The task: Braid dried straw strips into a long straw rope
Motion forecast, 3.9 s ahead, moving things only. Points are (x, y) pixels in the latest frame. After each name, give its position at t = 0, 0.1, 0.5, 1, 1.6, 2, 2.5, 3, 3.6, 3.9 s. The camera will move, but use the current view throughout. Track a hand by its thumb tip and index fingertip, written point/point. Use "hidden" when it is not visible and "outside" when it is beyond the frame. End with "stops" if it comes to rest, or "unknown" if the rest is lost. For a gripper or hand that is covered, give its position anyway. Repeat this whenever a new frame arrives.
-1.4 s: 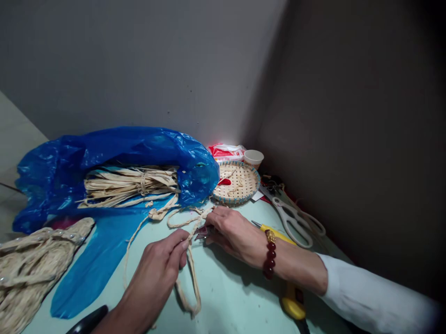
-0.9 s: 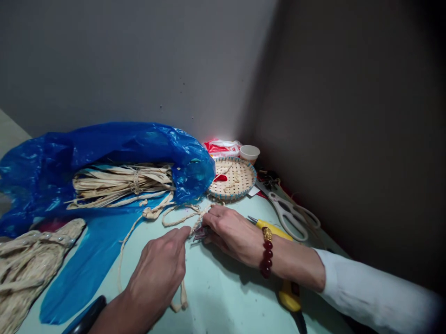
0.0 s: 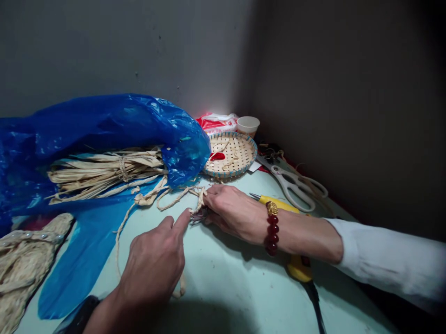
braided straw rope: (195, 197) (196, 196) (196, 196) (201, 210) (190, 227) (192, 229) (195, 229) (198, 235) (176, 255) (168, 264)
pink binder clip: (197, 216) (197, 218) (197, 217) (204, 230) (200, 230) stops
left hand: (174, 234)/(186, 213) (176, 233)/(187, 213) (177, 234)/(188, 216) (193, 250)/(196, 265) (209, 282)/(203, 282) (212, 284)/(204, 275) (203, 290)/(202, 293) (216, 316)/(215, 329) (211, 333)/(217, 326) (206, 304)/(207, 291)
right hand: (213, 213)/(210, 217) (214, 213)/(209, 216) (212, 217)/(209, 217) (216, 233)/(209, 235) (206, 280)/(197, 281) (212, 283)/(196, 283) (210, 273)/(204, 287) (213, 293)/(203, 316) (210, 294)/(197, 307) (200, 308)/(183, 325)

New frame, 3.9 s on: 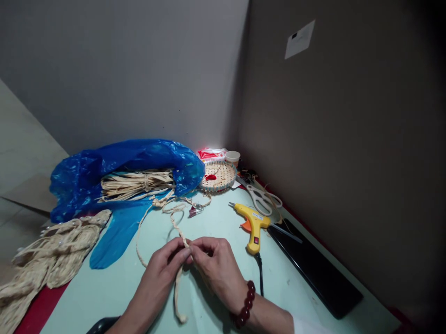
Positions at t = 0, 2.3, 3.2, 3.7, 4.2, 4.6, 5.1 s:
braided straw rope: (176, 225) (154, 170) (185, 175) stops
left hand: (193, 246)/(194, 246) (175, 223)/(167, 237) (182, 221)/(175, 229) (182, 221)/(177, 230) (181, 221)/(175, 230) (178, 221)/(174, 232) unknown
right hand: (190, 246)/(180, 256) (121, 77)/(113, 78) (199, 218)/(195, 212) (190, 222)/(189, 212) (189, 217)/(193, 214) (186, 215)/(189, 215) (188, 214)/(188, 214)

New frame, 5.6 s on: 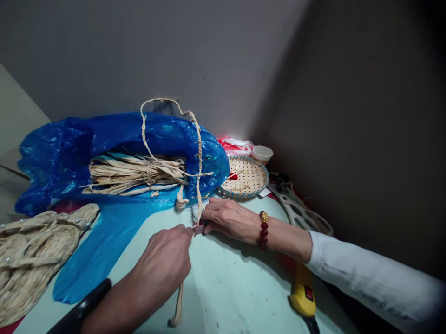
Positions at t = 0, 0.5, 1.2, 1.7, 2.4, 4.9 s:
braided straw rope: (199, 174) (197, 181) (194, 187) (200, 193) (202, 194) (188, 191)
pink binder clip: (199, 228) (205, 243) (214, 248) stops
left hand: (188, 239)/(191, 252) (193, 256)/(189, 278) (216, 268)/(215, 268) (222, 291)/(209, 308) (216, 285)/(207, 300) (221, 281)/(217, 286)
right hand: (204, 230)/(205, 228) (212, 242)/(209, 221) (209, 285)/(202, 292) (226, 288)/(219, 308) (221, 298)/(222, 310) unknown

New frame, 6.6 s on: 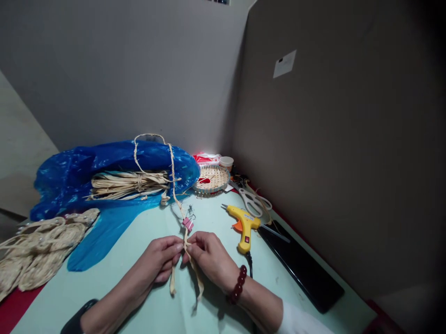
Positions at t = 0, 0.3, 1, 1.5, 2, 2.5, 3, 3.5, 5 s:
left hand: (189, 243)/(187, 254) (189, 246)/(181, 257) (188, 248)/(181, 260) (188, 245)/(181, 260) (188, 251)/(184, 263) (181, 255)/(182, 271) (178, 286)/(192, 280) (190, 247)/(186, 257) (190, 252)/(179, 266)
right hand: (187, 247)/(183, 254) (191, 251)/(186, 263) (190, 268)/(186, 271) (188, 258)/(180, 264) (188, 251)/(183, 261) (192, 251)/(188, 259) (189, 255)/(184, 260) (188, 252)/(182, 261) (186, 260)/(179, 262)

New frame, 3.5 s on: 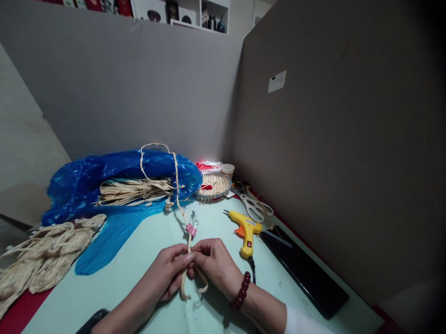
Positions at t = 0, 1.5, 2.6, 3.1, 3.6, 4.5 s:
left hand: (194, 249)/(190, 260) (193, 254)/(184, 269) (185, 271)/(184, 289) (187, 286)/(195, 287) (196, 294)/(195, 306) (192, 260)/(182, 277)
right hand: (191, 255)/(186, 265) (190, 262)/(183, 265) (196, 257)/(194, 263) (191, 262)/(190, 267) (188, 262)/(192, 263) (194, 269)/(191, 273)

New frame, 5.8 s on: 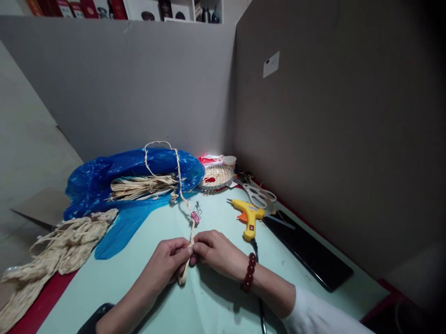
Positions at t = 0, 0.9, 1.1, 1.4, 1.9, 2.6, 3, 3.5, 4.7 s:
left hand: (200, 245)/(193, 262) (189, 263)/(188, 279) (194, 278)/(199, 282) (191, 283)/(198, 286) (199, 245)/(193, 256) (198, 247)/(187, 261) (195, 249)/(187, 263) (195, 254)/(188, 273) (199, 278)/(205, 289)
right hand: (197, 248)/(194, 263) (201, 251)/(205, 265) (200, 251)/(198, 267) (196, 251)/(192, 265) (197, 250)/(194, 266) (193, 267)/(192, 269) (194, 251)/(192, 252) (195, 252)/(196, 265) (199, 253)/(196, 268)

